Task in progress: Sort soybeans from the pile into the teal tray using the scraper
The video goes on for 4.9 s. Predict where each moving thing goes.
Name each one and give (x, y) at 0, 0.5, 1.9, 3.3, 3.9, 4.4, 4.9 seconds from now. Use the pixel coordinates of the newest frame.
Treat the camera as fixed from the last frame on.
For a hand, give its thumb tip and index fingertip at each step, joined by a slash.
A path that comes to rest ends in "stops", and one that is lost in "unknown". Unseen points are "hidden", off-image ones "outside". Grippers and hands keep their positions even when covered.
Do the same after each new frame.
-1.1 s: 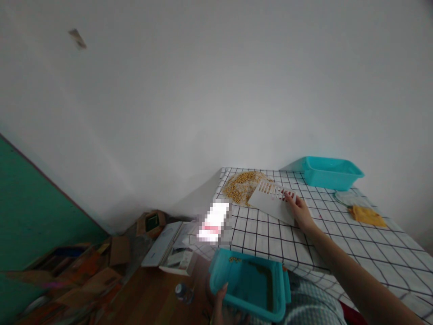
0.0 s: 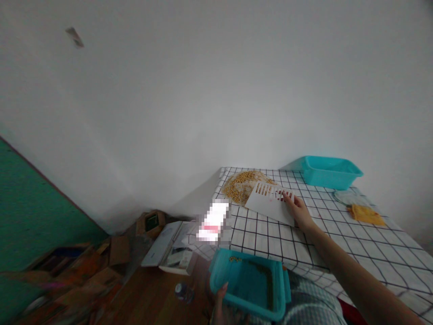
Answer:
white slotted scraper: (271, 202) (270, 202) (263, 216) (271, 201) (272, 200) (276, 197) (268, 205)
right hand: (286, 195)/(280, 195) (284, 195)/(278, 195) (276, 205)/(271, 209) (285, 196)/(281, 194) (284, 195)/(280, 193) (290, 193)/(286, 190) (281, 199)/(276, 197)

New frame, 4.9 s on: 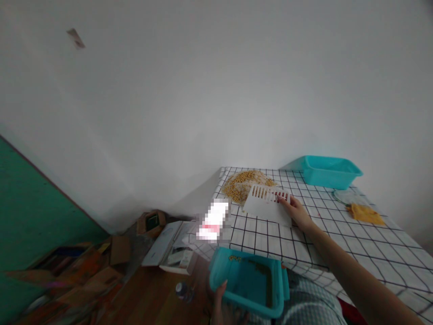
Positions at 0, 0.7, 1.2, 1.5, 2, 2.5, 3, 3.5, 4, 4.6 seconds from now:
white slotted scraper: (268, 204) (263, 210) (278, 196) (288, 191) (297, 191) (291, 190) (291, 190) (296, 190) (292, 193) (288, 194)
teal tray with side latches: (248, 282) (238, 274) (239, 275) (244, 277) (250, 282) (250, 282) (251, 283) (251, 283) (254, 284) (265, 279)
left hand: (228, 280)/(233, 282) (217, 276)/(218, 274) (220, 278)/(222, 276) (223, 277)/(227, 278) (230, 279)/(236, 283) (228, 280)/(235, 282) (230, 279)/(237, 284) (230, 280)/(237, 285) (233, 280)/(239, 284) (242, 274)/(245, 274)
right hand: (280, 198)/(276, 197) (277, 203)/(271, 202) (292, 192)/(289, 189) (302, 191)/(299, 188) (304, 191)/(303, 188) (300, 191)/(297, 187) (300, 190)/(298, 186) (305, 190)/(303, 187) (299, 195)/(299, 190) (293, 195)/(298, 189)

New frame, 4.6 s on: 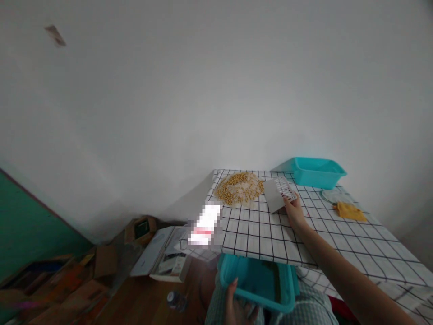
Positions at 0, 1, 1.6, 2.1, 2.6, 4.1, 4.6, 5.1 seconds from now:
white slotted scraper: (279, 195) (277, 208) (278, 210) (277, 213) (279, 217) (280, 213) (278, 215) (269, 217)
teal tray with side latches: (258, 282) (260, 278) (261, 278) (260, 279) hidden (256, 278) (247, 276) (240, 277)
right hand: (284, 196)/(289, 190) (286, 210)/(290, 201) (289, 212)/(292, 203) (287, 216)/(290, 206) (291, 220)/(293, 209) (296, 212)/(292, 209) (293, 213)/(290, 209) (285, 214)/(281, 210)

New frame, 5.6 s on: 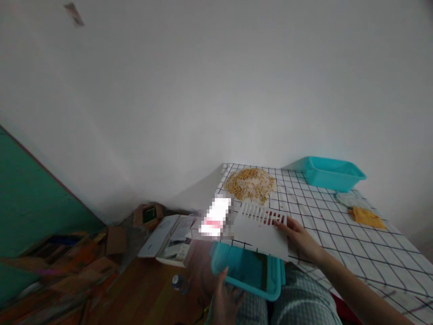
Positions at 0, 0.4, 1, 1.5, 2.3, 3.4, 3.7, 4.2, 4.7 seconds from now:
white slotted scraper: (261, 229) (290, 208) (291, 211) (289, 212) (287, 211) (282, 208) (278, 210) (267, 218) (276, 230)
teal tray with side latches: (247, 270) (248, 270) (257, 273) (258, 273) (253, 271) (249, 269) stops
left hand: (226, 270)/(228, 266) (226, 269)/(229, 265) (234, 270)/(236, 267) (235, 270)/(237, 267) (231, 268)/(234, 265) (228, 269)/(230, 264) stops
right hand: (280, 221)/(272, 219) (308, 209)/(304, 204) (308, 209)/(303, 205) (306, 209)/(300, 205) (305, 209)/(299, 205) (298, 205)/(293, 201) (293, 208)/(288, 204) (285, 213)/(278, 210) (293, 221)/(287, 219)

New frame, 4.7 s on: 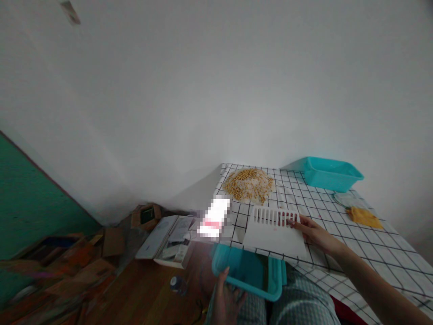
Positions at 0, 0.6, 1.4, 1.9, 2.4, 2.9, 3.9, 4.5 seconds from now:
white slotted scraper: (275, 230) (278, 204) (303, 206) (294, 231) (291, 188) (288, 196) stops
teal tray with side latches: (248, 271) (249, 272) (259, 276) (269, 277) (268, 276) stops
left hand: (227, 270)/(228, 266) (229, 269)/(232, 269) (238, 271)/(239, 268) (247, 269)/(247, 267) (245, 268)/(248, 268) (243, 272)/(246, 270) stops
right hand: (292, 221)/(286, 220) (290, 197)/(284, 198) (321, 200)/(316, 197) (316, 227)/(308, 223) (306, 187)/(302, 184) (302, 191)/(298, 189) stops

